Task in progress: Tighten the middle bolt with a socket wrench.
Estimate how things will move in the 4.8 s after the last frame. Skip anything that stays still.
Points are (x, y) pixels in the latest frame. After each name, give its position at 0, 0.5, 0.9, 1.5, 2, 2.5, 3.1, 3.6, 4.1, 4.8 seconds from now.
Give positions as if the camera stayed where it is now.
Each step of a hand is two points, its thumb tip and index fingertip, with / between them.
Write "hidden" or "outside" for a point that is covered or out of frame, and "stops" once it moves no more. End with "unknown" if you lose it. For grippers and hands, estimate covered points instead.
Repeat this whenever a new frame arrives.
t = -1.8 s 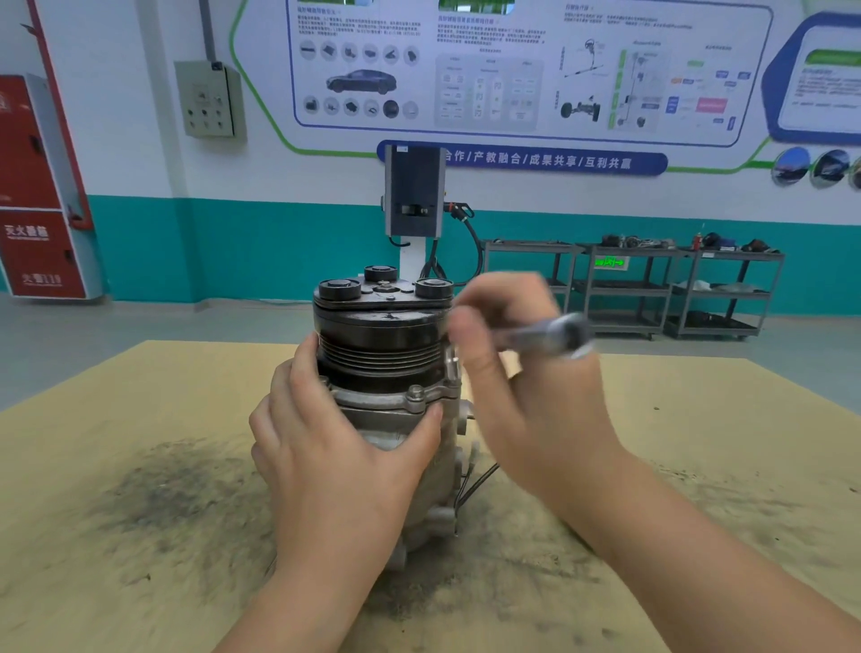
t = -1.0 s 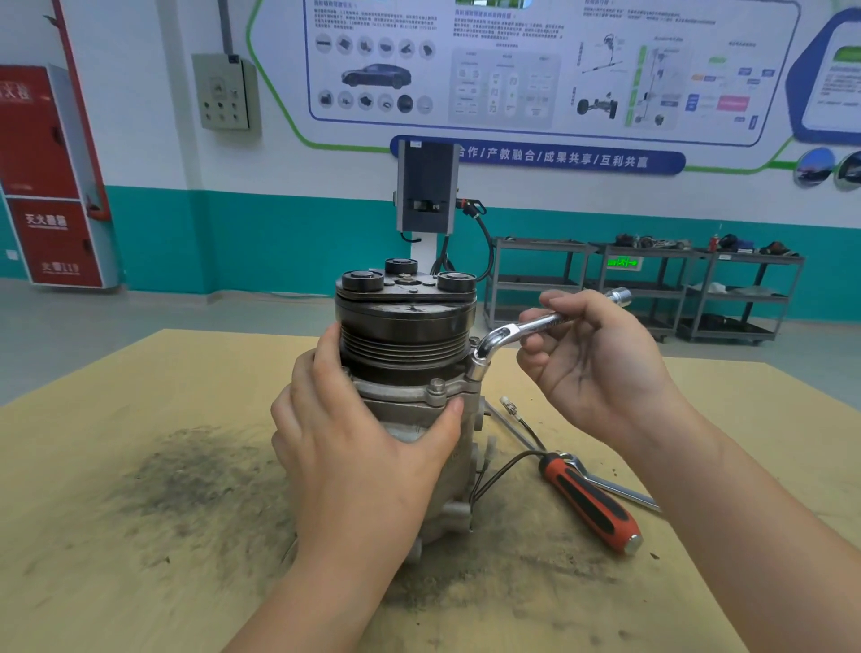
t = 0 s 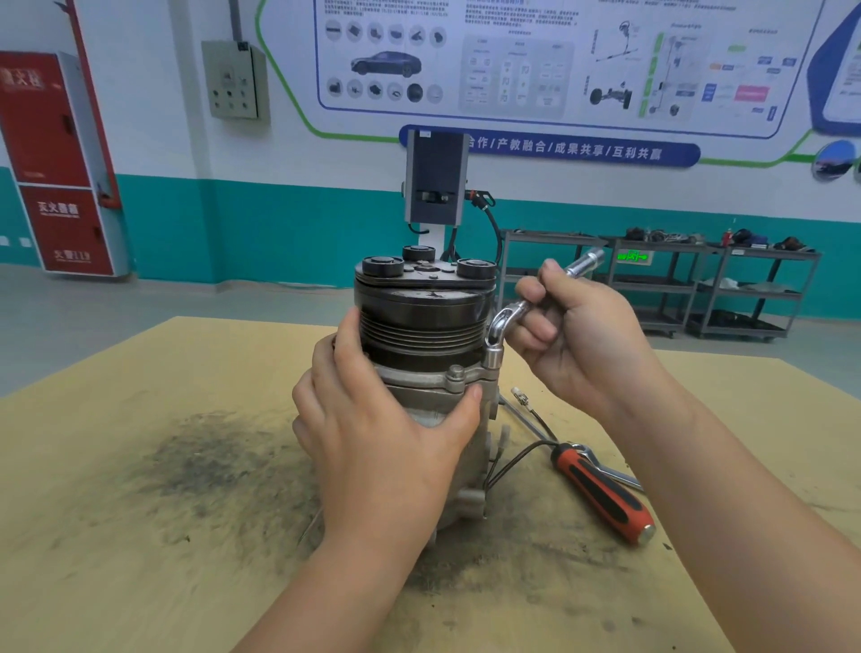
chrome L-shaped socket wrench: (541, 291) (576, 361) (613, 276) (588, 314) (579, 308) (614, 324) (574, 316) (603, 353) (610, 277) (548, 309)
left hand: (481, 390)/(358, 312) (484, 387)/(355, 312) (481, 393)/(356, 305) (475, 385)/(362, 332) (407, 343)/(330, 316) (391, 346)/(343, 312) (379, 347)/(348, 310) (382, 348)/(354, 310) (473, 373)/(314, 266) (446, 376)/(326, 268)
right hand: (540, 265)/(543, 279) (538, 323)/(520, 331) (609, 250)/(597, 246) (582, 298)/(592, 295) (572, 295)/(578, 291) (602, 301)/(604, 300) (570, 301)/(579, 296) (558, 304)/(530, 312) (602, 258)/(604, 247) (535, 296)/(542, 289)

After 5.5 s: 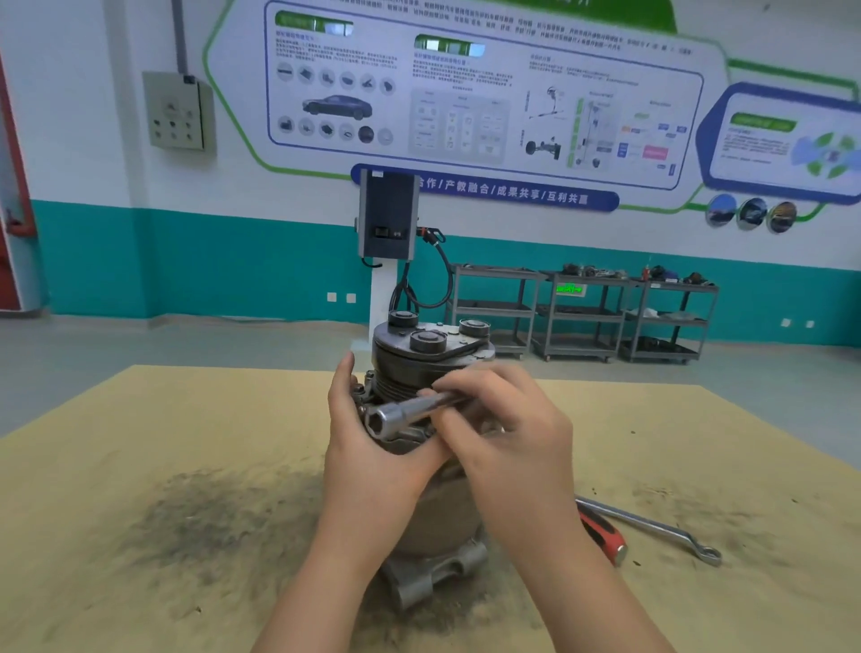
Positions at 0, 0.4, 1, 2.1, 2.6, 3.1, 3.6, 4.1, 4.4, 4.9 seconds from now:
chrome L-shaped socket wrench: (439, 400) (606, 373) (578, 380) (566, 403) (591, 403) (508, 410) (590, 390) (582, 396) (603, 419) (645, 390)
metal compressor with black pulley: (430, 455) (437, 450) (439, 456) (439, 457) (439, 458) (437, 456) (439, 456) (440, 456) (439, 455) (450, 458)
left hand: (469, 441)/(358, 347) (436, 446)/(390, 342) (444, 453)/(359, 351) (437, 441)/(356, 348) (437, 438)/(356, 349) (443, 434)/(361, 351) (435, 437)/(358, 349) (437, 438)/(359, 351) (436, 437)/(357, 350) (486, 440)/(362, 355)
right hand: (438, 403)/(433, 390) (612, 348)/(577, 353) (572, 359)/(576, 359) (558, 390)/(565, 386) (575, 385)/(580, 381) (480, 393)/(474, 387) (577, 376)/(572, 368) (570, 375)/(567, 374) (595, 384)/(564, 389) (642, 360)/(672, 352)

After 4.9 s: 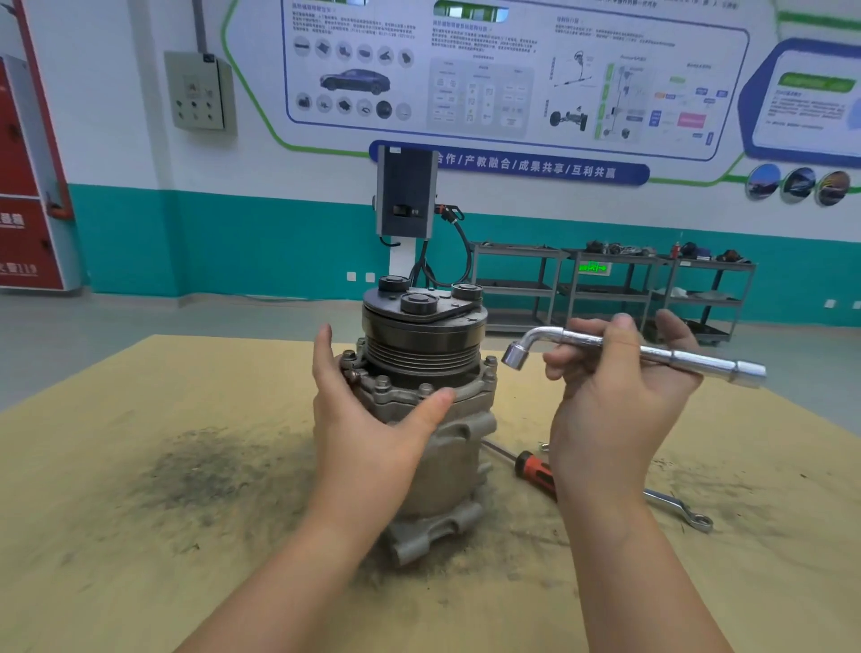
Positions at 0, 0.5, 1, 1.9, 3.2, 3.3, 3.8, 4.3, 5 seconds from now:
chrome L-shaped socket wrench: (624, 349) (570, 345) (573, 356) (585, 347) (546, 371) (586, 352) (567, 345) (571, 357) (582, 350)
left hand: (459, 396)/(341, 314) (368, 372)/(339, 345) (344, 357)/(344, 341) (362, 368)/(359, 373) (332, 361)/(340, 352) (334, 355)/(344, 357) (346, 359)/(358, 354) (349, 358)/(354, 344) (355, 360)/(358, 348)
right hand: (622, 318)/(653, 309) (553, 313)/(566, 306) (564, 337)/(577, 334) (585, 328)/(574, 323) (511, 334)/(468, 348) (593, 322)/(534, 332) (585, 320)/(550, 327) (582, 320)/(556, 338) (588, 316)/(536, 332)

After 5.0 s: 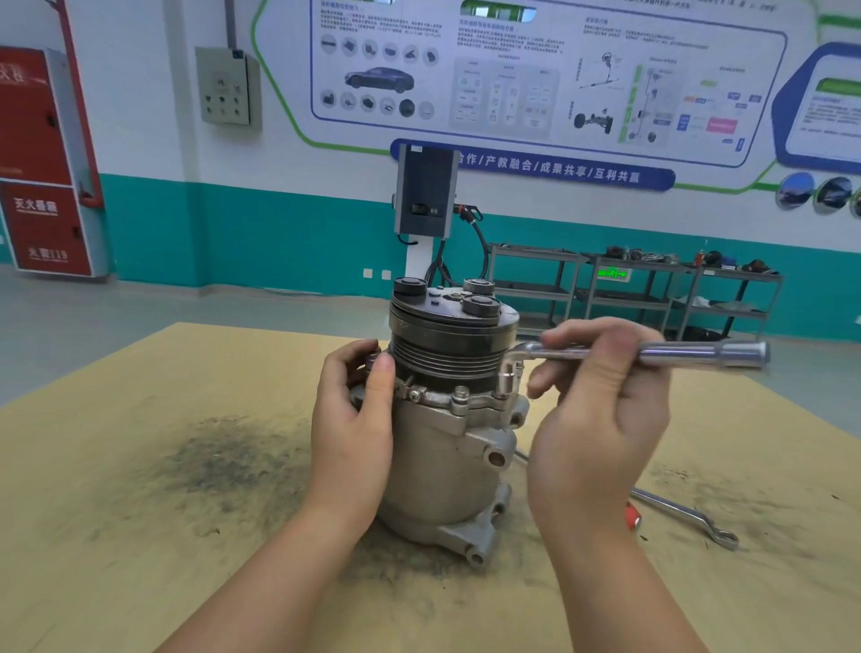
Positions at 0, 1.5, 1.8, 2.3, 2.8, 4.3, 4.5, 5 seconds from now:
chrome L-shaped socket wrench: (619, 354) (585, 357) (597, 342) (605, 364) (431, 386) (509, 416) (436, 383) (617, 364)
right hand: (626, 320)/(571, 333) (605, 323)/(578, 343) (606, 304)/(576, 325) (610, 326)/(590, 340) (417, 368)/(427, 371) (483, 361)/(462, 385) (434, 367)/(428, 362) (613, 349)/(603, 344)

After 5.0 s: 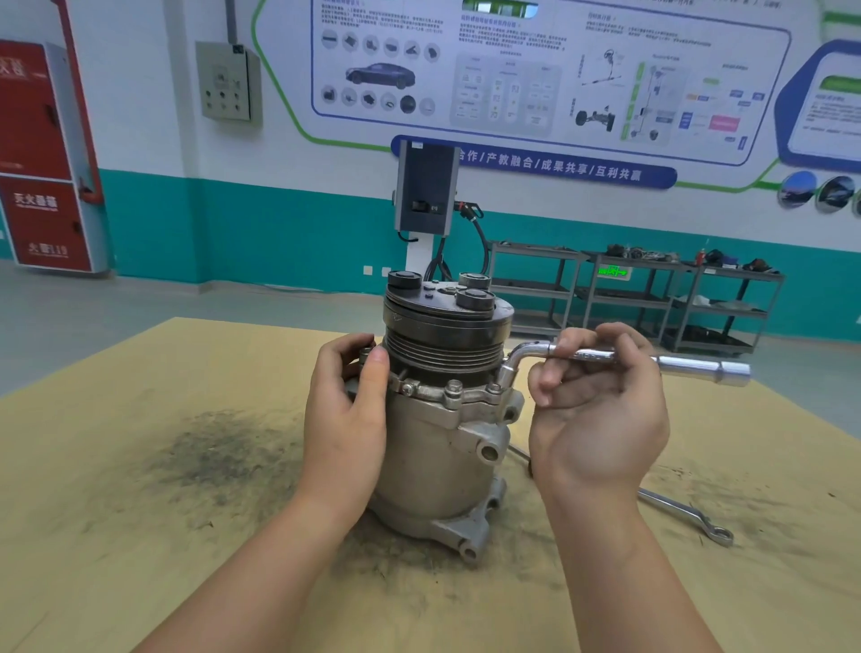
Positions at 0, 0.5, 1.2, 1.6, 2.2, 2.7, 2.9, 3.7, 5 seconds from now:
chrome L-shaped socket wrench: (612, 358) (598, 364) (538, 432) (609, 368) (545, 408) (622, 361) (612, 357) (601, 400) (459, 391)
right hand: (608, 343)/(598, 338) (594, 334)/(590, 348) (511, 342)/(474, 371) (590, 333)/(584, 330) (507, 359)/(497, 354) (584, 321)/(566, 324) (590, 336)/(585, 331) (561, 381)/(569, 362) (436, 356)/(438, 368)

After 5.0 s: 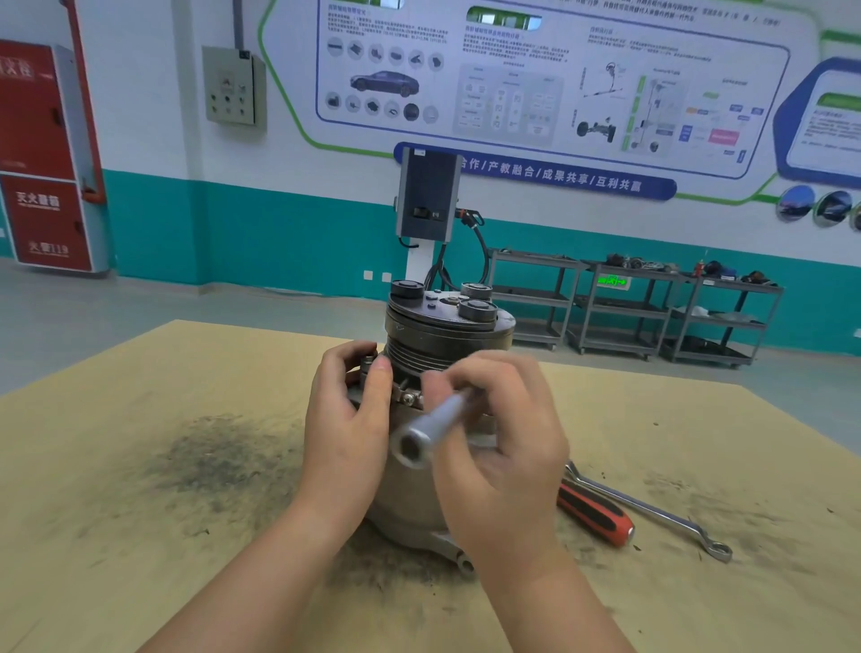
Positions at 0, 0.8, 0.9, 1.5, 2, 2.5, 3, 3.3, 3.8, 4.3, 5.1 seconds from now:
chrome L-shaped socket wrench: (460, 403) (609, 361) (611, 362) (604, 410) (626, 370) (591, 362) (609, 375) (574, 393) (623, 365) (597, 368) (567, 423)
left hand: (390, 353)/(383, 346) (378, 356)/(381, 344) (378, 355)/(382, 344) (378, 354)/(382, 346) (376, 355)/(379, 345) (382, 355)/(382, 348) (382, 354)/(382, 348) (446, 408)/(374, 336) (495, 422)/(392, 362) (461, 392)/(370, 316) (452, 401)/(369, 308)
right hand: (438, 368)/(439, 379) (617, 344)/(608, 334) (615, 345)/(605, 342) (598, 369)/(570, 380) (628, 328)/(586, 337) (588, 335)/(576, 336) (602, 341)/(567, 349) (545, 342)/(516, 343) (620, 334)/(594, 339) (588, 348)/(588, 330) (523, 378)/(497, 378)

